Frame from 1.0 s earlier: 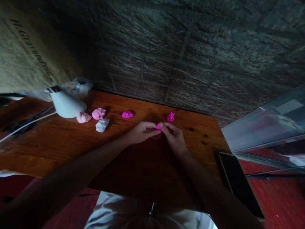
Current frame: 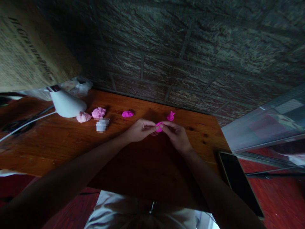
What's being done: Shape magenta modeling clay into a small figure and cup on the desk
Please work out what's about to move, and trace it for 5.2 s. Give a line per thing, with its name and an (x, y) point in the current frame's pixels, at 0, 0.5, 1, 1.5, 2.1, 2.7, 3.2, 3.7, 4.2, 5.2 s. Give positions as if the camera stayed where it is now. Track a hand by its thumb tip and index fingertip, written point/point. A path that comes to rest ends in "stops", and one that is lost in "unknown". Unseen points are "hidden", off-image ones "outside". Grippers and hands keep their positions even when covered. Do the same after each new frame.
left hand: (162, 130)/(161, 132) (162, 130)/(161, 128) (159, 129)/(159, 123) (159, 128)/(159, 122) (160, 128)/(159, 121) (159, 128)/(159, 125) (160, 127)/(159, 127) (160, 127)/(158, 129) (160, 128)/(159, 130) (161, 129)/(158, 132)

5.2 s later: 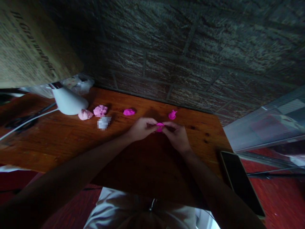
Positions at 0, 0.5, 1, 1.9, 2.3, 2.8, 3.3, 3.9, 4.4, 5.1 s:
left hand: (162, 128)/(160, 130) (163, 127)/(161, 125) (162, 128)/(161, 124) (160, 125)/(161, 124) (162, 127)/(161, 126) (161, 125)/(160, 123) (161, 126)/(162, 125) (159, 126)/(161, 124) (161, 126)/(162, 124) (162, 127)/(162, 128)
right hand: (160, 127)/(158, 126) (161, 127)/(159, 125) (160, 127)/(159, 125) (162, 132)/(164, 121) (202, 150)/(215, 138) (161, 126)/(162, 128) (162, 126)/(160, 124) stops

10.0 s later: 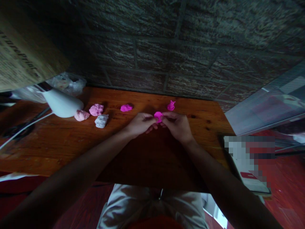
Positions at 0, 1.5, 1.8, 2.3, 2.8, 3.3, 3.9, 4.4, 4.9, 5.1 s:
flattened piece of magenta clay: (158, 117) (159, 118) (160, 118) (162, 118) (161, 123) (160, 124) (161, 123) (160, 125) (160, 127) (162, 124)
left hand: (158, 119)/(158, 125) (161, 118)/(158, 119) (161, 118)/(157, 120) (159, 121)/(161, 115) (158, 129)/(161, 128) (158, 130)/(162, 128) (160, 128)/(162, 128) (157, 130)/(159, 126) (158, 130)/(158, 131) (159, 122)/(158, 118)
right hand: (160, 117)/(158, 116) (160, 118)/(158, 118) (160, 116)/(160, 116) (163, 118)/(161, 117) (160, 120)/(157, 121) (160, 122)/(156, 123) (159, 121)/(158, 124) (160, 122)/(157, 124) (158, 125)/(156, 127) (160, 121)/(158, 122)

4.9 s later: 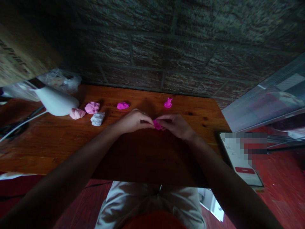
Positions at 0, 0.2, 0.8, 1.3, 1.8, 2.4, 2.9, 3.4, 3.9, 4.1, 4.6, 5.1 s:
left hand: (155, 127)/(154, 128) (155, 119)/(155, 115) (159, 119)/(156, 122) (157, 117)/(156, 115) (156, 120)/(155, 123) (158, 118)/(154, 121) (159, 121)/(158, 122) (158, 121)/(159, 122) stops

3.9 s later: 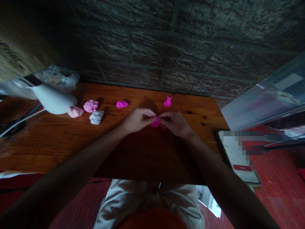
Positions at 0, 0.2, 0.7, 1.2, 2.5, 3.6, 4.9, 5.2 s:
left hand: (157, 120)/(157, 119) (157, 120)/(159, 119) (155, 121)/(155, 119) (155, 120)/(156, 120) (155, 118)/(157, 119) (157, 117)/(154, 121) (155, 116)/(151, 123) (156, 117)/(153, 125)
right hand: (158, 119)/(155, 122) (156, 119)/(154, 120) (154, 121)/(154, 122) (154, 121)/(154, 122) (156, 118)/(154, 119) (157, 115)/(154, 116) stops

